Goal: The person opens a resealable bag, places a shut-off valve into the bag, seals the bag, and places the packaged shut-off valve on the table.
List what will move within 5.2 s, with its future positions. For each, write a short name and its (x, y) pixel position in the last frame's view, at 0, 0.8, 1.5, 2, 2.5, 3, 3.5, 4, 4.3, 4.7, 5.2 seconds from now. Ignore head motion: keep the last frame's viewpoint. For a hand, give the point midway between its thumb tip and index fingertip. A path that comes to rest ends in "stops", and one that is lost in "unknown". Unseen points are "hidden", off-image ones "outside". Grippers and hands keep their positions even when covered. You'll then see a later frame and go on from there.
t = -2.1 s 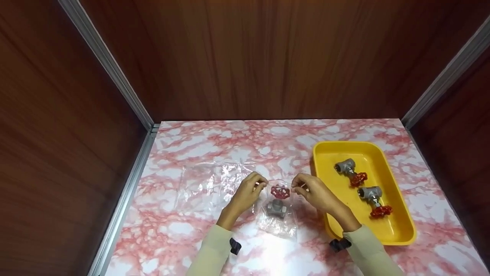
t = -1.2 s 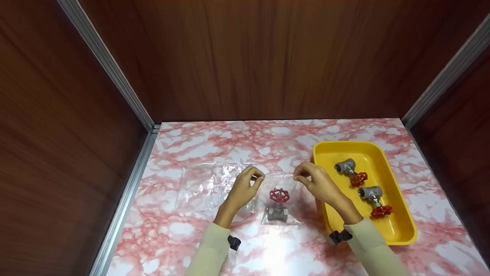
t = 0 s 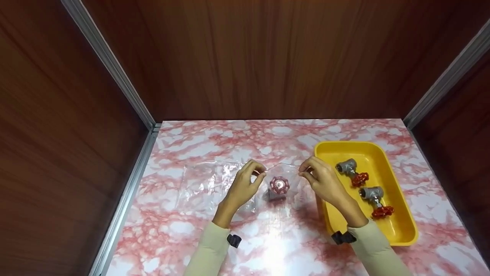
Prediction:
right hand: (304, 170) (296, 170) (271, 167) (272, 169) (272, 169) (278, 169) (277, 168) (282, 169) (281, 168) (286, 168) (286, 169)

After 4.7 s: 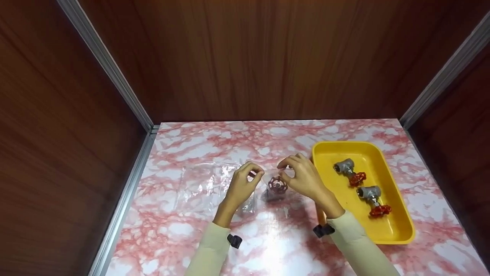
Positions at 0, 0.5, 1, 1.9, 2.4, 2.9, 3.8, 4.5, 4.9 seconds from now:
right hand: (284, 168) (284, 169) (288, 168) (292, 168) (290, 167) (295, 167) (299, 166) (301, 168) (302, 169)

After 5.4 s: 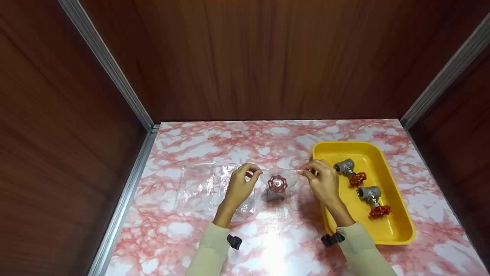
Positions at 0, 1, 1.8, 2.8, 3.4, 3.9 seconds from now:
left hand: (265, 169) (266, 171) (267, 170) (279, 184) stops
right hand: (305, 167) (295, 178) (287, 182) stops

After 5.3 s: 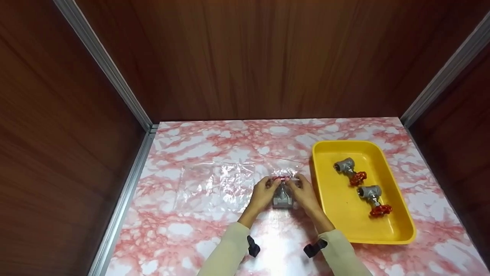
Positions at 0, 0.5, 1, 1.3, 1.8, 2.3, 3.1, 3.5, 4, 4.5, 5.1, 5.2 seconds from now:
left hand: (282, 179) (284, 177) (282, 180) (283, 180) (282, 181) (282, 178) (272, 179) (263, 180) (249, 180) (239, 178) (233, 180) (232, 180)
right hand: (292, 175) (294, 176) (294, 175) (294, 174) (295, 175) (296, 176) (299, 175) (297, 177) (283, 180) (267, 185) (259, 189) (259, 189)

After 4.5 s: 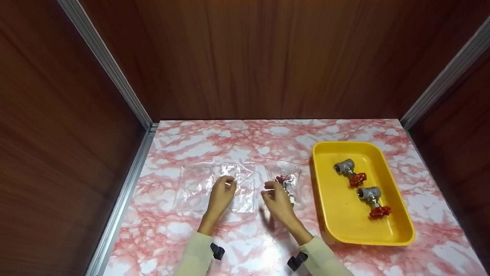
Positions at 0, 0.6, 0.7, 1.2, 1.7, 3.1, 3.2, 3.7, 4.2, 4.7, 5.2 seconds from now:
empty clear zip bag: (237, 186) (236, 187) (236, 187) (240, 188) (245, 190) (249, 192) (250, 192) (252, 190) (258, 190) stops
left hand: (239, 178) (233, 180) (232, 179) (235, 182) (238, 186) (233, 177) (235, 178) (241, 178) (248, 177) stops
right hand: (267, 185) (260, 189) (259, 189) (258, 190) (258, 187) (268, 185) (268, 186) (274, 183) (278, 180) (282, 181) (284, 178)

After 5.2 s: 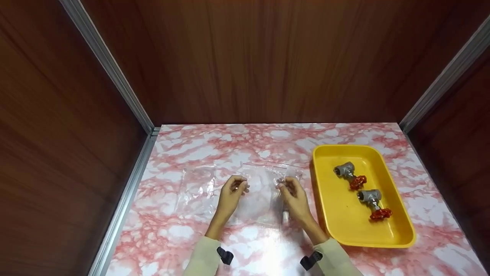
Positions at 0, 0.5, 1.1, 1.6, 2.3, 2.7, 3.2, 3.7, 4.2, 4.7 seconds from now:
left hand: (250, 178) (252, 178) (254, 176) (255, 174) (271, 182) (270, 184) (266, 185) (257, 181) (258, 181) (266, 185)
right hand: (285, 181) (291, 178) (280, 184) (276, 187) (272, 188) (271, 190) (276, 186) (284, 181) (282, 183) (281, 186)

